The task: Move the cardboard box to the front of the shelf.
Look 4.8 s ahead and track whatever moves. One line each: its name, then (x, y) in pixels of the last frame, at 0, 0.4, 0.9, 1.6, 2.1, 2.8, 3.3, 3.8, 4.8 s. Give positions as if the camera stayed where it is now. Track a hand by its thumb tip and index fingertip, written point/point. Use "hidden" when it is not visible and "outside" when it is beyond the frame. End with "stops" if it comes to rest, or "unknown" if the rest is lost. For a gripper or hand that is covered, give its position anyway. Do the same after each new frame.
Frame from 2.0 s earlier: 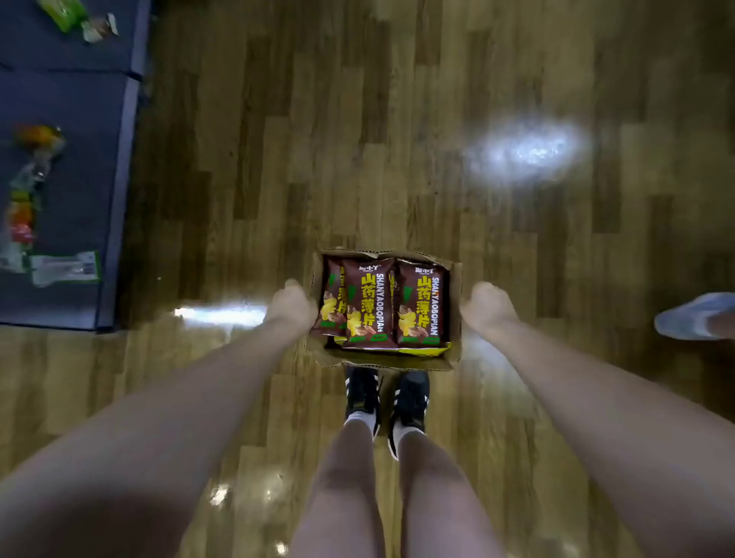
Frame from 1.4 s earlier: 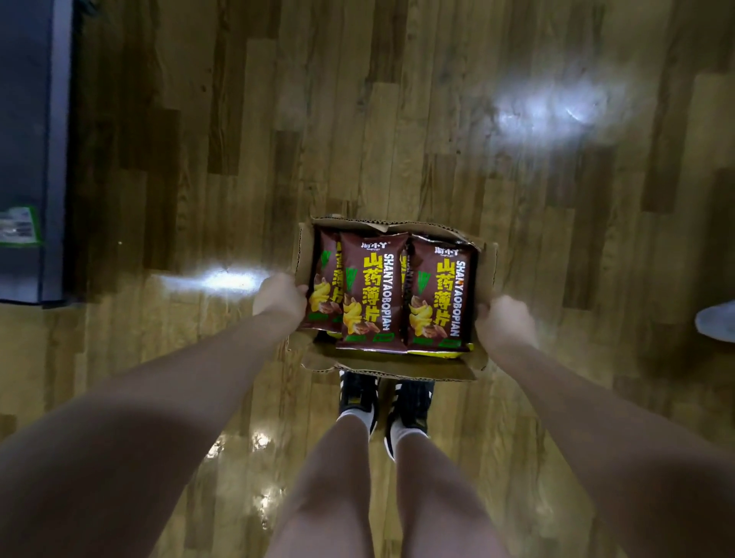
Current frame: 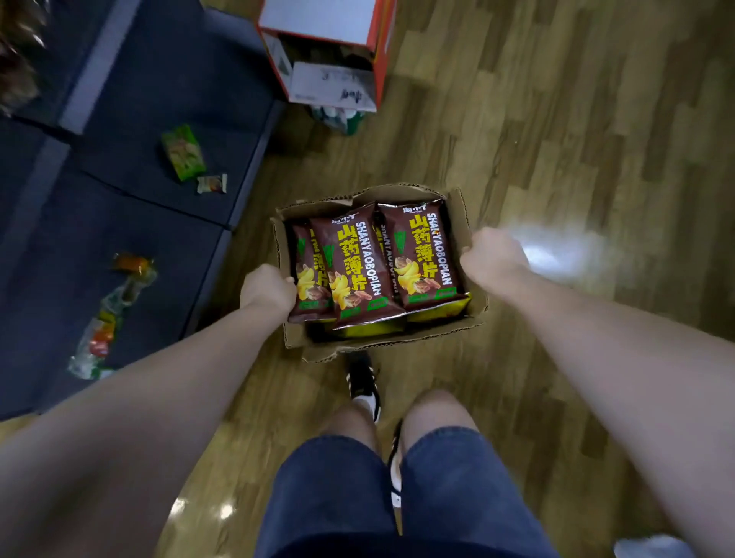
open cardboard box: (377, 270) (359, 116) outside outside outside outside outside outside outside
left hand: (288, 274)/(283, 289) (251, 123)/(254, 145) outside outside outside outside outside outside outside
right hand: (474, 250)/(474, 251) (462, 58)/(464, 75) outside outside outside outside outside outside outside

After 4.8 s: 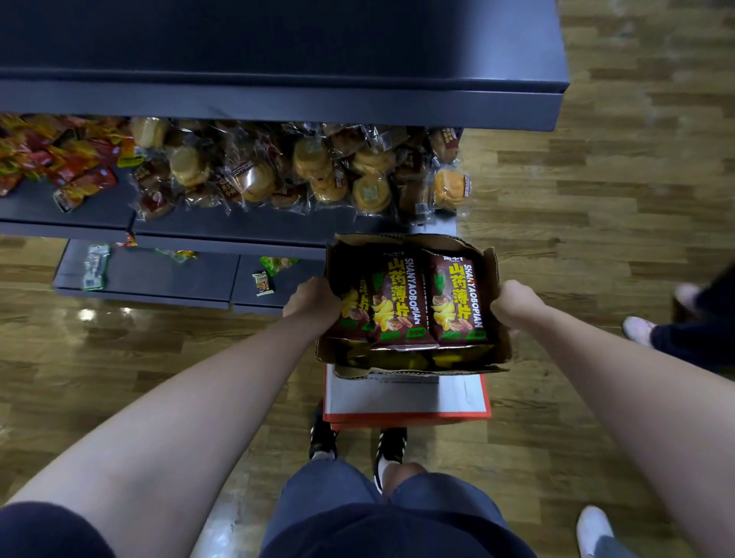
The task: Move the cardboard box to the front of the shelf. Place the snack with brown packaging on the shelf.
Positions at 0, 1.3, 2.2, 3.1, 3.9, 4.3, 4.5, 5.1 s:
open cardboard box: (413, 305) (401, 303) (403, 289) stops
brown snack bag: (354, 305) (354, 305) (358, 294) (335, 235) (41, 8) outside outside outside
brown snack bag: (397, 299) (397, 299) (397, 284) (421, 229) (258, 78) outside outside outside
left hand: (328, 291)/(327, 296) (314, 268)/(306, 250) (365, 306)/(340, 248) (319, 270)/(290, 225) outside outside outside outside
right hand: (501, 304)/(495, 309) (477, 266)/(490, 261) (364, 286)/(404, 247) (389, 225)/(404, 213) outside outside outside outside

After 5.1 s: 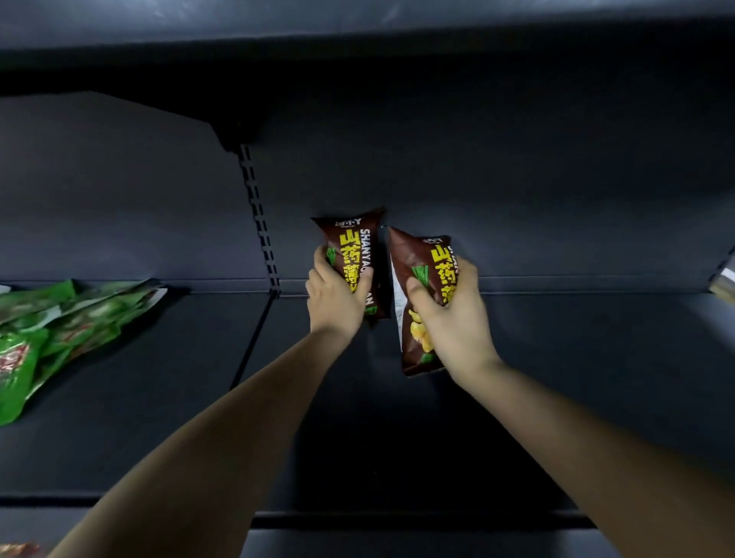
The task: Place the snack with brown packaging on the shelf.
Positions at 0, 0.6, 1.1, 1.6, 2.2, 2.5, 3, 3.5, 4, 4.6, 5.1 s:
brown snack bag: (354, 265) (357, 262) (350, 218) stops
brown snack bag: (426, 299) (425, 295) (377, 284) (354, 282) (352, 279) (350, 278) (340, 287) stops
left hand: (370, 268)/(320, 249) (389, 283)/(339, 231) (382, 271)/(368, 252) (346, 243)/(335, 231) (374, 271)/(336, 265) (359, 272)/(307, 251) (515, 369)/(499, 324) outside outside outside outside
right hand: (411, 277)/(439, 253) (410, 272)/(439, 250) (359, 289)/(396, 250) (340, 304)/(366, 280) (341, 317)/(367, 285) (358, 308)/(376, 290) (556, 364)/(542, 376) outside outside outside outside

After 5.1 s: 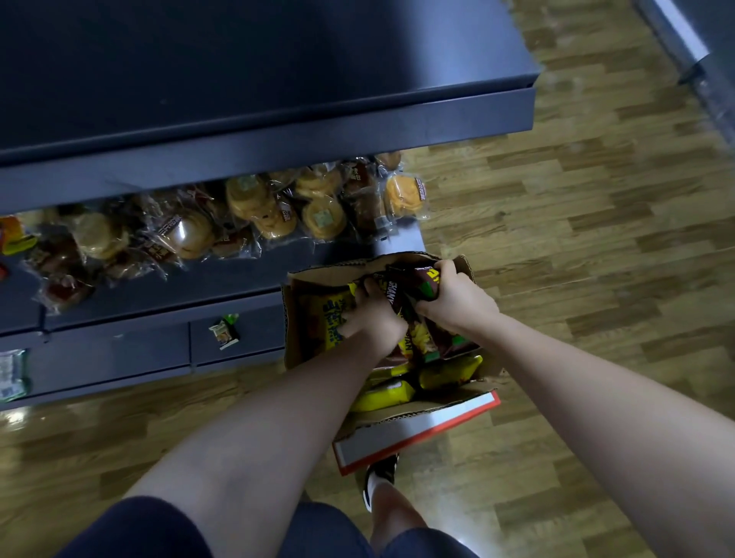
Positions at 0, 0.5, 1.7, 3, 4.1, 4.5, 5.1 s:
brown snack bag: (388, 313) (342, 324) outside outside outside outside outside
brown snack bag: (436, 305) (427, 310) outside outside outside outside outside
left hand: (398, 318)/(362, 277) (364, 321)/(350, 302) unknown
right hand: (410, 303)/(439, 273) (398, 296)/(415, 265) unknown

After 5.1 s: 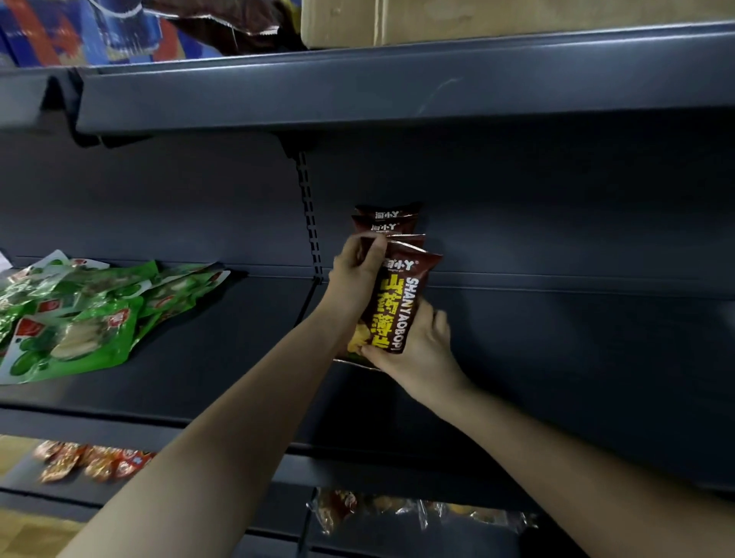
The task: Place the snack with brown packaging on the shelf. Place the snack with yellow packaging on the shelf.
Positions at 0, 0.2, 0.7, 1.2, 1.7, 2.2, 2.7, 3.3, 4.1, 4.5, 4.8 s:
brown snack bag: (390, 305) (385, 305) (384, 296) (383, 296) (383, 296) (379, 303) (371, 301) stops
left hand: (390, 233)/(389, 244) (407, 276)/(362, 256) (415, 307)/(370, 279) (412, 271)/(337, 235) (419, 278)/(352, 243) (378, 278)/(344, 274) (427, 331)/(423, 319) outside outside outside outside
right hand: (360, 349)/(405, 293) (351, 350)/(396, 285) (368, 338)/(388, 279) (350, 343)/(382, 290) (354, 342)/(386, 299) (389, 323)/(403, 304) (492, 344)/(492, 349) outside outside outside outside

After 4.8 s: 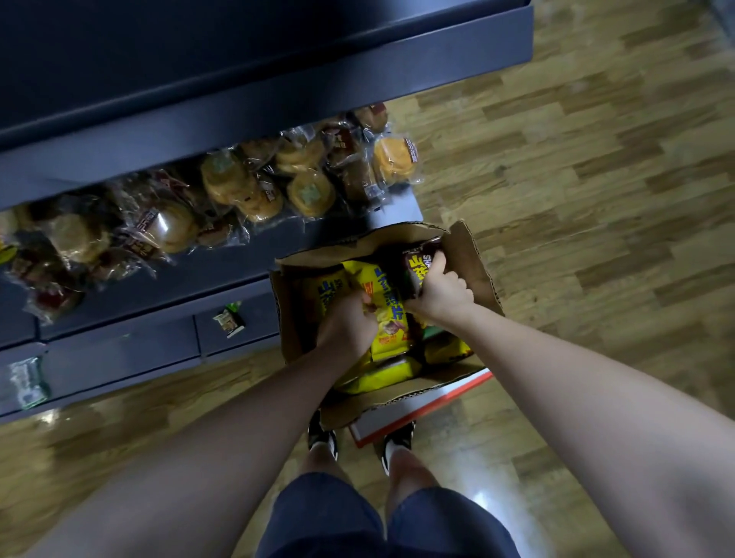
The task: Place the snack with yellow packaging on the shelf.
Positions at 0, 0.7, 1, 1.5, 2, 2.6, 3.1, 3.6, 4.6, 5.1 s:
brown snack bag: (425, 282) (365, 302) (391, 298) (384, 294) (384, 298) (380, 284) (234, 281) outside outside outside
yellow snack bag: (333, 305) (333, 305) (347, 328) (349, 324) (344, 326) (308, 312) (88, 352) outside outside outside
left hand: (367, 309)/(370, 298) (367, 278)/(368, 311) (330, 289)/(322, 288) (368, 307)/(323, 282) (363, 321)/(324, 280) (331, 314)/(273, 260) (150, 347)/outside unknown
right hand: (404, 299)/(443, 251) (352, 316)/(377, 269) (380, 307)/(400, 274) (360, 312)/(397, 267) (364, 317)/(394, 283) (367, 299)/(391, 260) (213, 295)/(237, 213) outside outside outside

